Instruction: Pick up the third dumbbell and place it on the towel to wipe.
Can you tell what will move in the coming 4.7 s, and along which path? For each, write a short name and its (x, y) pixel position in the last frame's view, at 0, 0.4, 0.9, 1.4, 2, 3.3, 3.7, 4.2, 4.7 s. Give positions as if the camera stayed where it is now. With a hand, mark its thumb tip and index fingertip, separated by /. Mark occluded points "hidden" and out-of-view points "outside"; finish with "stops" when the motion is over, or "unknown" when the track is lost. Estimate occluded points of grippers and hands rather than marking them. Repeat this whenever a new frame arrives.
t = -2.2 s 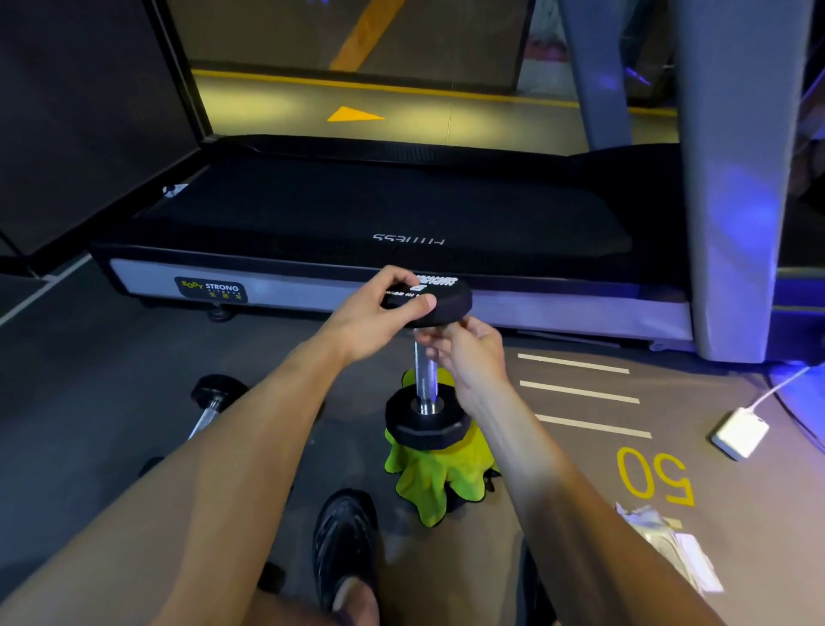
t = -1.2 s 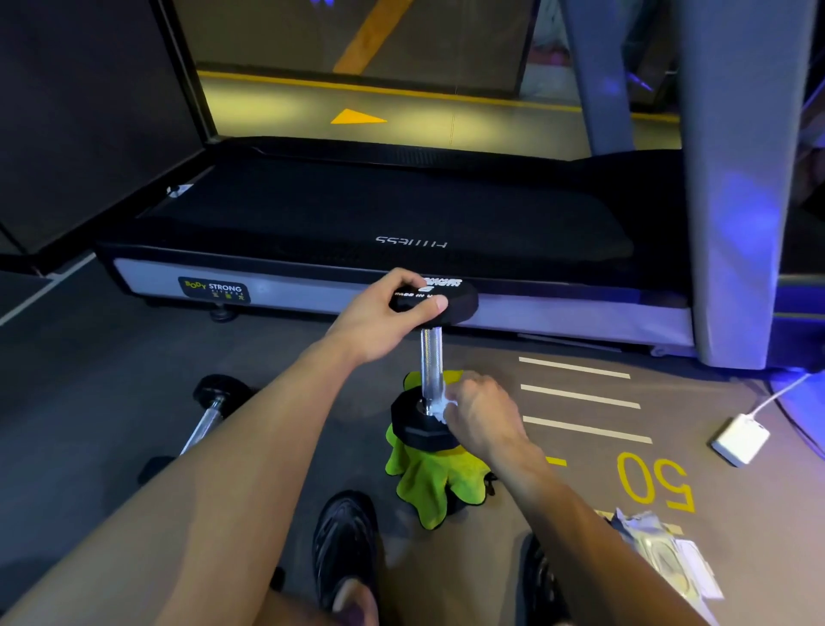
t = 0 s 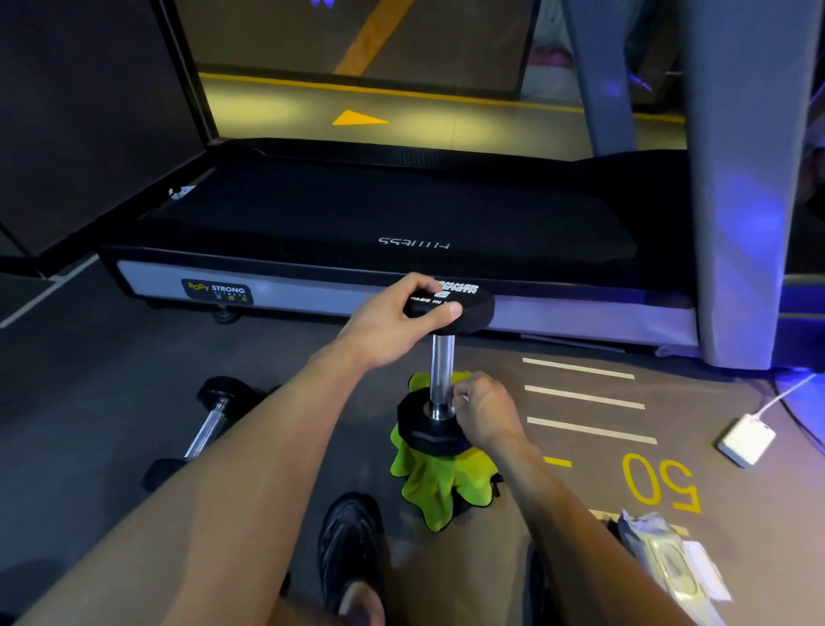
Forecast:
white wet wipe: (451, 408) (461, 412) (450, 371) (447, 359) (441, 341) (479, 359) (440, 351) (430, 348) (437, 348)
left hand: (460, 305)/(443, 294) (470, 301)/(450, 292) (460, 296)/(442, 290) (451, 293)/(436, 289) (462, 290)/(443, 287) (467, 293)/(448, 287) (469, 293)/(448, 286) (462, 293)/(445, 287) (474, 292)/(452, 287)
right hand: (459, 396)/(453, 409) (473, 416)/(465, 427) (450, 393)/(438, 397) (450, 365)/(445, 362) (438, 361)/(434, 327) (479, 332)/(486, 347) (462, 341)/(450, 338) (424, 324)/(425, 309) (445, 337)/(442, 321)

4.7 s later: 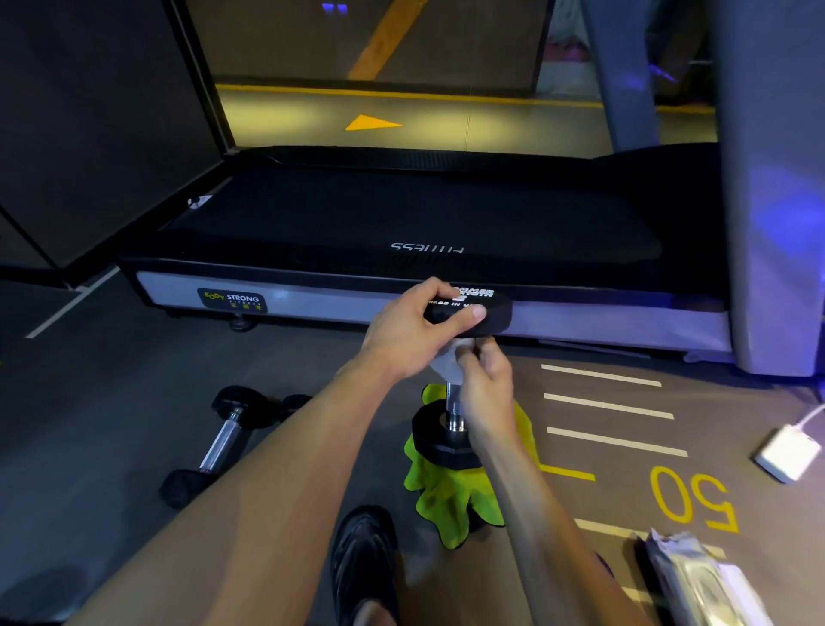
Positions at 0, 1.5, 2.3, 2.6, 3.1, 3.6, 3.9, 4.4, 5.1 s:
white wet wipe: (449, 361) (446, 362) (450, 359) (459, 352) (451, 361) (450, 377) (455, 386) (445, 391) (448, 407)
right hand: (457, 350)/(453, 333) (476, 332)/(466, 336) (460, 336)/(437, 345) (441, 348)/(453, 323) (432, 342)/(438, 348) (439, 353)/(447, 380) (480, 337)/(451, 348) (477, 362)/(455, 361) (476, 377)/(456, 384)

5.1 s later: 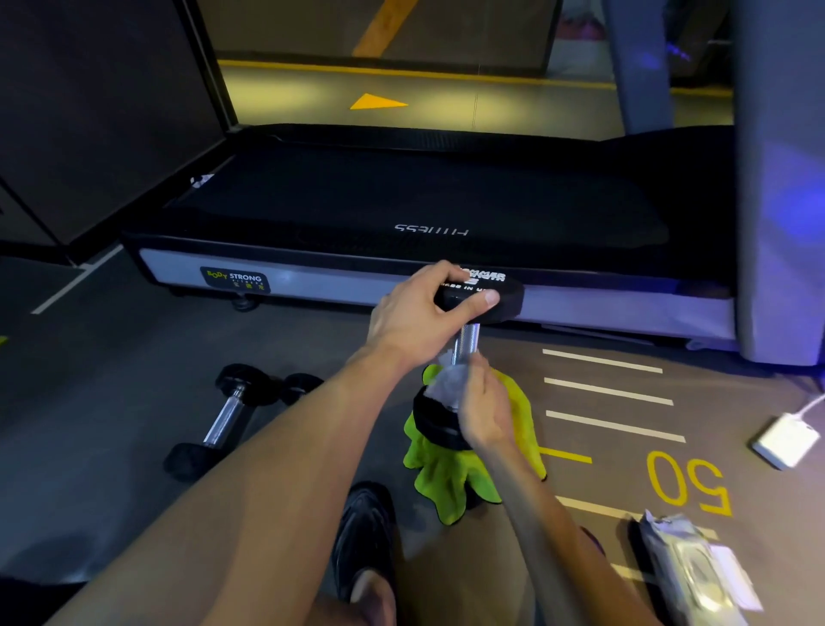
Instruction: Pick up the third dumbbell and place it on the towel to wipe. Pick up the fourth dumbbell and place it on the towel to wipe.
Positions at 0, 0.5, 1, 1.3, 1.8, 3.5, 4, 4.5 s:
black faceted dumbbell with white lettering: (463, 358) (463, 356) (466, 363) (471, 380) (453, 348) (357, 422) (360, 415) (360, 415)
black round dumbbell with chrome handle: (299, 388) (299, 388) (299, 388) (299, 388) (299, 388) (299, 388) (305, 411) (290, 394)
white wet wipe: (447, 386) (446, 408) (434, 406) (483, 375) (466, 379) (418, 366) (410, 381) (416, 377)
left hand: (493, 290)/(468, 279) (498, 287)/(472, 278) (490, 291)/(469, 279) (494, 303)/(474, 287) (467, 322)/(417, 262) (359, 418)/(351, 442) (312, 410)/(296, 422) (277, 390)/(283, 402)
right hand: (477, 356)/(456, 364) (456, 430)/(448, 416) (445, 406)/(439, 423) (494, 361)/(509, 387) (477, 372)/(492, 390) (427, 348)/(431, 375) (419, 362)/(422, 389) (423, 368)/(417, 373)

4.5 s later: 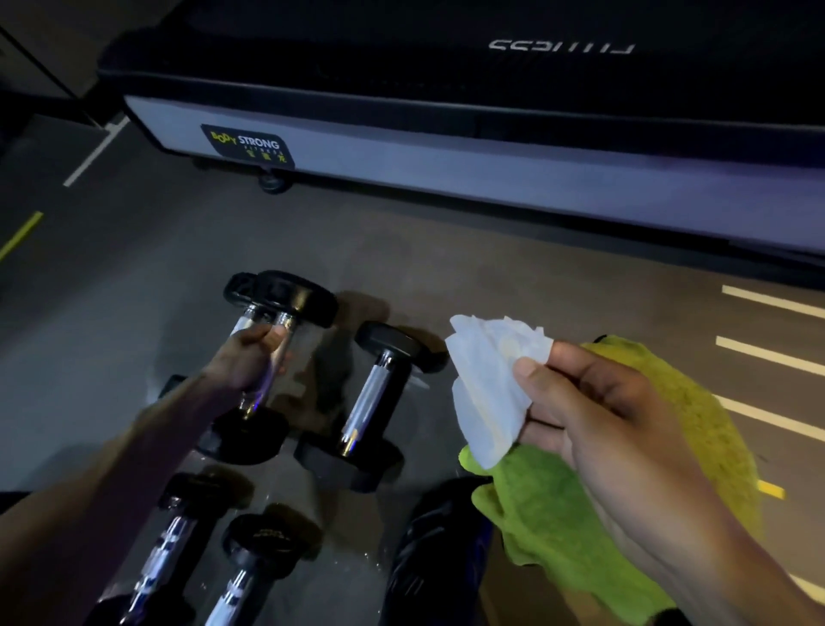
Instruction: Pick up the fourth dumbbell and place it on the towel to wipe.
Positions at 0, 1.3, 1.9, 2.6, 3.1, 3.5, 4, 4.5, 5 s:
white wet wipe: (494, 381) outside (788, 495) outside (811, 491) (660, 447) outside (711, 450) outside
left hand: (283, 328)/(290, 347) outside outside unknown
right hand: (514, 365)/(497, 370) outside (796, 511)/(774, 503) outside (793, 526)/(756, 504) (681, 456)/(655, 425) outside (717, 485)/(654, 444) outside

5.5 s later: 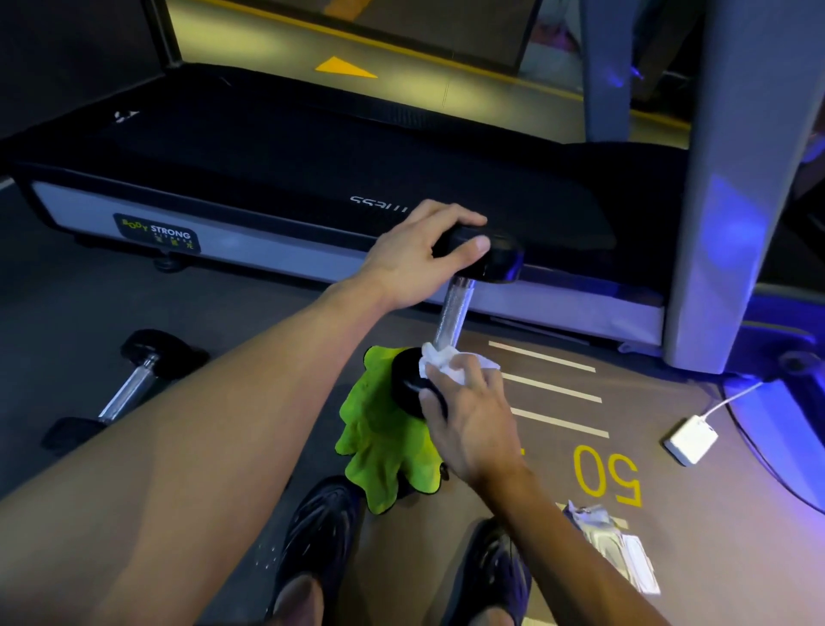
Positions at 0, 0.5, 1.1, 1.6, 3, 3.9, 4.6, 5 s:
white wet wipe: (451, 364) (463, 310) (477, 293) (437, 354) (437, 372) (465, 296) (469, 298) (463, 317)
right hand: (430, 393)/(424, 375) (445, 358)/(449, 316) (452, 329)/(462, 288) (428, 393)/(430, 361) (454, 386)/(443, 382) (474, 312)/(468, 304) (449, 342)/(458, 302) (456, 349)/(447, 319)

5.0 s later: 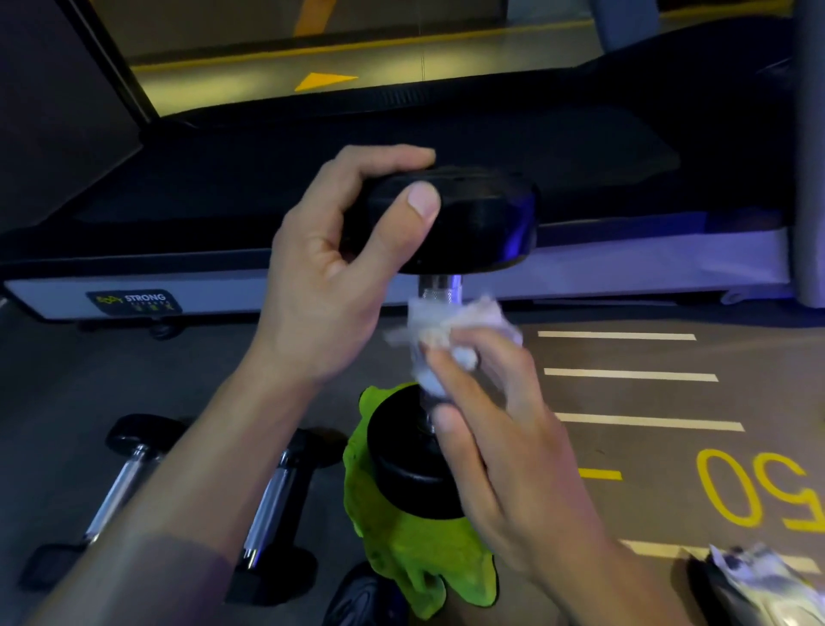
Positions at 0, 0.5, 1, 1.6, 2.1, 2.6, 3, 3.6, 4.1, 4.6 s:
black round dumbbell with chrome handle: (437, 341) (426, 336) (416, 342) (403, 338) (408, 337) (417, 330) (431, 335) (423, 339) stops
white wet wipe: (451, 336) (416, 404) (435, 412) (430, 402) (436, 314) (434, 303) (416, 385) (423, 404) (428, 330) (395, 397)
left hand: (416, 186)/(425, 163) (437, 181)/(417, 169) (422, 196)/(403, 178) (381, 188)/(367, 173) (395, 191)/(380, 174) (409, 177)/(394, 167) (444, 185)/(421, 171) (437, 191)/(417, 172) (425, 188)/(414, 169) (424, 192)/(406, 174)
right hand: (447, 399)/(428, 345) (382, 438)/(397, 438) (409, 460)/(398, 448) (441, 448)/(418, 408) (410, 406)/(417, 327) (411, 395)/(410, 329) (337, 449)/(407, 437) (394, 453)/(390, 439) (454, 339)/(442, 323) (408, 408)/(399, 406)

